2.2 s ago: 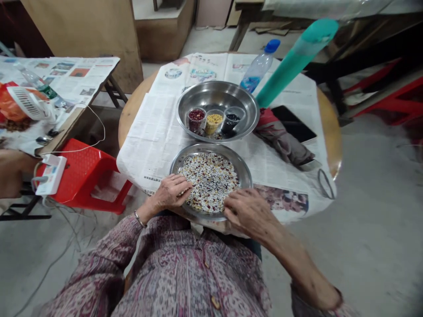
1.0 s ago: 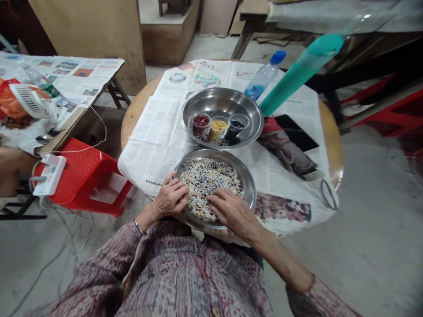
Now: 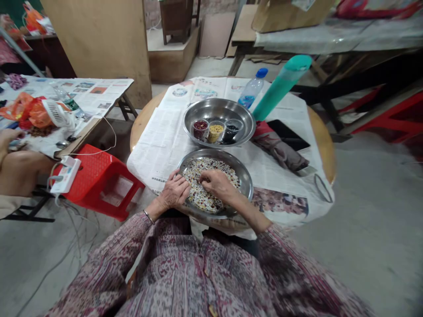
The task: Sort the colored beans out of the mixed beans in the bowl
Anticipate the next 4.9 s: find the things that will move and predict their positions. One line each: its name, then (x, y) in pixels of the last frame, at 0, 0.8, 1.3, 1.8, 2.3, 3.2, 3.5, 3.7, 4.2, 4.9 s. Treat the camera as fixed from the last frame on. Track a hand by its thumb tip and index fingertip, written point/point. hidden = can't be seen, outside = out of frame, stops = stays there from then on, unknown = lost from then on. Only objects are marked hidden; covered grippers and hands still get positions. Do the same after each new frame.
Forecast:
left hand: (190, 186)/(187, 191) (190, 185)/(187, 191) (189, 185)/(187, 190) (196, 193)/(196, 186) (222, 186)/(233, 183) (216, 205)/(223, 195) (215, 173)/(218, 174) (217, 175)/(214, 159) (226, 195)/(231, 194) (222, 186)/(225, 183)
right hand: (203, 181)/(198, 183) (201, 182)/(198, 175) (193, 173)/(190, 173) (225, 189)/(221, 185) (228, 195)/(225, 195) (234, 195)/(229, 193) (234, 197)/(230, 188) (234, 197)/(231, 188) (241, 199)/(239, 192) (239, 198)/(236, 193)

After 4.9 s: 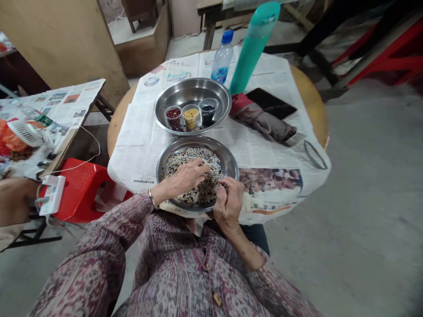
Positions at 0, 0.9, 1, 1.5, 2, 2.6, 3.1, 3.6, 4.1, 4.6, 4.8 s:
left hand: (205, 177)/(209, 174) (184, 173)/(188, 178) (177, 170)/(181, 173) (201, 171)/(208, 172) (205, 182)/(208, 161) (195, 199)/(202, 202) (194, 189)/(192, 163) (214, 182)/(220, 181) (184, 186)/(182, 188) (176, 189)/(176, 191) (177, 190)/(175, 191)
right hand: (221, 189)/(218, 183) (221, 189)/(217, 184) (221, 189)/(217, 184) (220, 189)/(217, 184) (220, 189)/(217, 183) (221, 189)/(217, 183) (220, 189)/(217, 183) (222, 189)/(220, 181) (221, 189)/(217, 183) (203, 177)/(206, 172) (187, 175)/(191, 168)

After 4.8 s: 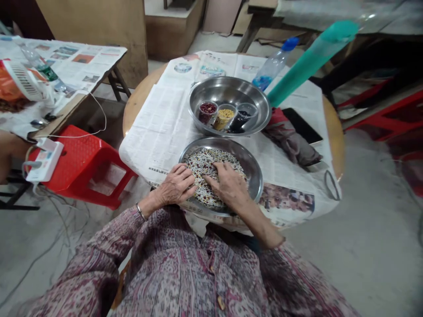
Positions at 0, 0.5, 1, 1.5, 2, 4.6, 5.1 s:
mixed beans and white grains: (214, 177) (215, 177) (212, 177) (210, 177) (210, 176) (228, 174) (228, 174)
right hand: (207, 173)/(211, 167) (198, 185)/(191, 185) (219, 184)/(217, 180) (208, 163)/(201, 158) (219, 184)/(215, 185) (233, 183)/(228, 184) (234, 183)/(228, 185)

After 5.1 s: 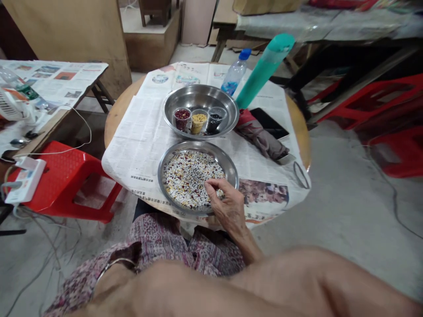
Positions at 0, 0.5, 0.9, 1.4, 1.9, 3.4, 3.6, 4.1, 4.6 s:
right hand: (208, 184)/(205, 187) (209, 185)/(205, 186) (183, 196)/(178, 196) (178, 171)/(180, 159) (207, 178)/(203, 180) (184, 180)/(177, 181) (172, 184)/(169, 185) (206, 173)/(201, 173) (193, 183)/(186, 185)

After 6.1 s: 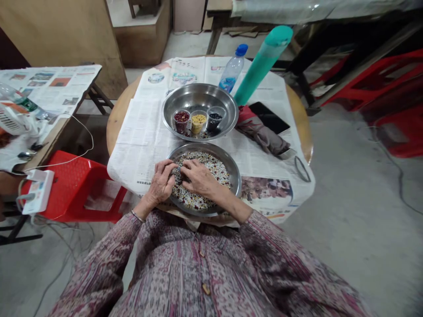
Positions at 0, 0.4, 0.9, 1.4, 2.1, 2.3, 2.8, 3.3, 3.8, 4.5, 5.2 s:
left hand: (173, 176)/(178, 167) (173, 176)/(179, 168) (174, 175)/(178, 168) (193, 193)/(198, 184) (195, 176)/(193, 162) (194, 179)/(198, 171) (197, 200)/(208, 203) (187, 171)/(193, 173) (201, 191)/(213, 188) (209, 194)/(211, 196) (191, 189)/(190, 174)
right hand: (184, 180)/(180, 173) (218, 177)/(214, 176) (205, 172)/(193, 168) (207, 192)/(202, 182) (203, 172)/(201, 164) (205, 177)/(199, 176) (219, 187)/(212, 185) (220, 184)/(214, 180) (222, 187)/(217, 184) (225, 186)/(220, 182) (227, 186)/(220, 180)

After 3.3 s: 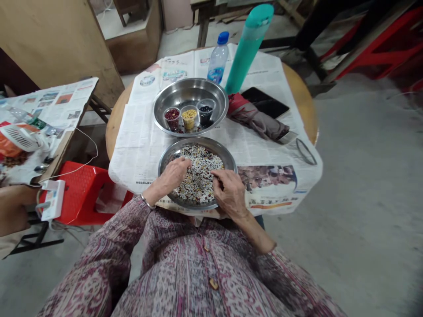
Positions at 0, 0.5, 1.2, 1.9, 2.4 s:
left hand: (183, 168)/(189, 170) (197, 186)/(209, 182) (205, 189)/(208, 191) (187, 185)/(185, 170) (212, 171)/(219, 169)
right hand: (215, 178)/(209, 174) (216, 180)/(211, 178) (219, 179)/(213, 175) (221, 179)/(214, 174) (225, 179)/(217, 172)

